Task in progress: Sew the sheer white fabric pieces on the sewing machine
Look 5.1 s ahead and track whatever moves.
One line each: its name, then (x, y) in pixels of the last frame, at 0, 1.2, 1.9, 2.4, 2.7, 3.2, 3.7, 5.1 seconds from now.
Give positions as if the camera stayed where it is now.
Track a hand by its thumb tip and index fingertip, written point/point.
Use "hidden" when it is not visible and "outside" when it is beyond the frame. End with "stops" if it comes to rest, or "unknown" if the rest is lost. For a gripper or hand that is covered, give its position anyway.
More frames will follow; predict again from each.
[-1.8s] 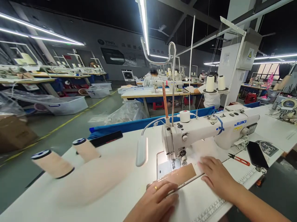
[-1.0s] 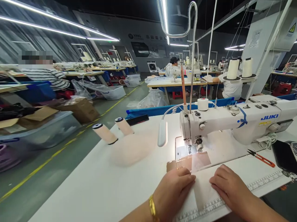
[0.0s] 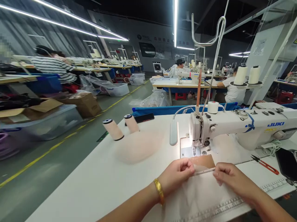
sheer white fabric piece: (202, 191) (197, 180) (198, 184) (196, 185) (197, 185) (197, 186) (197, 186) (199, 177)
right hand: (212, 171)/(220, 182) (196, 163)/(201, 166) (196, 163)/(198, 169) (197, 163)/(199, 170) (198, 164)/(199, 170) (197, 164)/(199, 171) (196, 162)/(199, 168) (203, 157)/(196, 155)

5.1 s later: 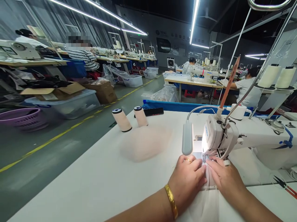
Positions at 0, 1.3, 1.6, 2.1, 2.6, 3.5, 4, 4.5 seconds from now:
sheer white fabric piece: (209, 191) (210, 169) (210, 176) (208, 184) (208, 175) (206, 176) (206, 170) (206, 169)
left hand: (203, 177)/(204, 173) (202, 172)/(202, 176) (206, 180)/(202, 188) (205, 183)/(207, 189) (201, 171)/(204, 176) (198, 181)/(204, 189) (199, 173)/(204, 176) (199, 172)/(204, 175)
right hand: (215, 167)/(206, 163) (217, 161)/(212, 165) (216, 174)/(218, 186) (213, 184)/(218, 193) (207, 188)/(206, 176) (218, 185)/(208, 187) (219, 178)/(206, 176) (219, 176)/(205, 174)

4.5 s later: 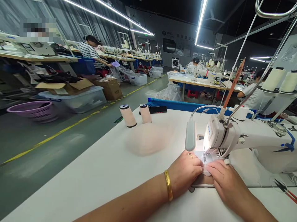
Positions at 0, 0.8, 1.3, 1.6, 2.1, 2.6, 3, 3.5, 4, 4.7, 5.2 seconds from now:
sheer white fabric piece: (206, 168) (207, 164) (206, 172) (207, 173) (205, 172) (207, 172) (205, 171) (204, 163) (201, 160) (193, 180) (202, 192)
left hand: (199, 170)/(204, 174) (199, 161)/(198, 167) (203, 178)/(199, 179) (201, 176)/(201, 180) (198, 171)/(199, 172) (200, 179)/(201, 185) (199, 179)/(201, 185) (201, 166)/(202, 171) (200, 168)/(199, 158) (186, 161)/(187, 162) (199, 167)/(199, 176)
right hand: (219, 176)/(205, 172) (217, 170)/(206, 167) (214, 176)/(206, 179) (216, 177)/(206, 179) (216, 174)/(206, 175) (217, 176)/(206, 177) (216, 179)/(206, 181) (216, 171)/(206, 168) (216, 170)/(206, 163) (200, 205)/(192, 205) (210, 176)/(207, 174)

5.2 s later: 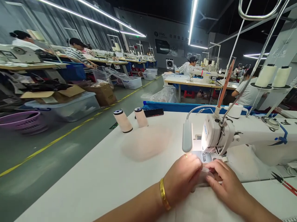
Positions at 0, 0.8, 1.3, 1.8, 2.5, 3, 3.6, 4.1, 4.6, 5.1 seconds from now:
sheer white fabric piece: (202, 191) (205, 193) (205, 193) (222, 217) (225, 217) (212, 200) (209, 191) (209, 181) (208, 175) (207, 174)
left hand: (199, 166)/(199, 175) (201, 168)/(207, 172) (202, 168)/(206, 174) (228, 220)/(215, 219) (225, 208)/(212, 207) (204, 176)/(202, 182) (205, 179)/(205, 177) (205, 179)/(205, 171) (204, 177)/(206, 171) (202, 174)/(203, 180)
right hand: (210, 174)/(207, 173) (211, 173)/(211, 180) (211, 174)/(210, 175) (224, 204)/(229, 213) (216, 192)/(221, 194) unknown

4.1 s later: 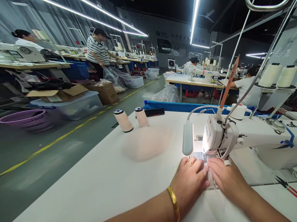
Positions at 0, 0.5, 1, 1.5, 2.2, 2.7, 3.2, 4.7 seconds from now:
sheer white fabric piece: (210, 184) (209, 178) (209, 176) (207, 174) (206, 171) (205, 168) (206, 166) (204, 169)
left hand: (206, 181)/(206, 173) (205, 179)/(207, 173) (203, 176)/(204, 182) (203, 175)/(206, 180) (201, 172)/(205, 175) (202, 165)/(204, 169) (206, 170)/(200, 161) (204, 180)/(206, 185)
right hand: (216, 168)/(206, 166) (216, 173)/(208, 170) (211, 189)/(215, 189) (211, 185)/(214, 187) (212, 178)/(209, 178) (212, 171)/(208, 169) (214, 171)/(208, 166) (215, 174)/(207, 174)

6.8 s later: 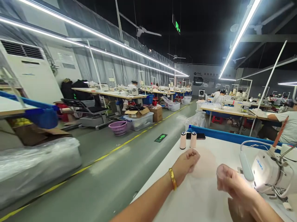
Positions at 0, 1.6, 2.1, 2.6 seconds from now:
sheer white fabric piece: (207, 173) (230, 159) stops
right hand: (218, 176)/(221, 179) outside outside outside

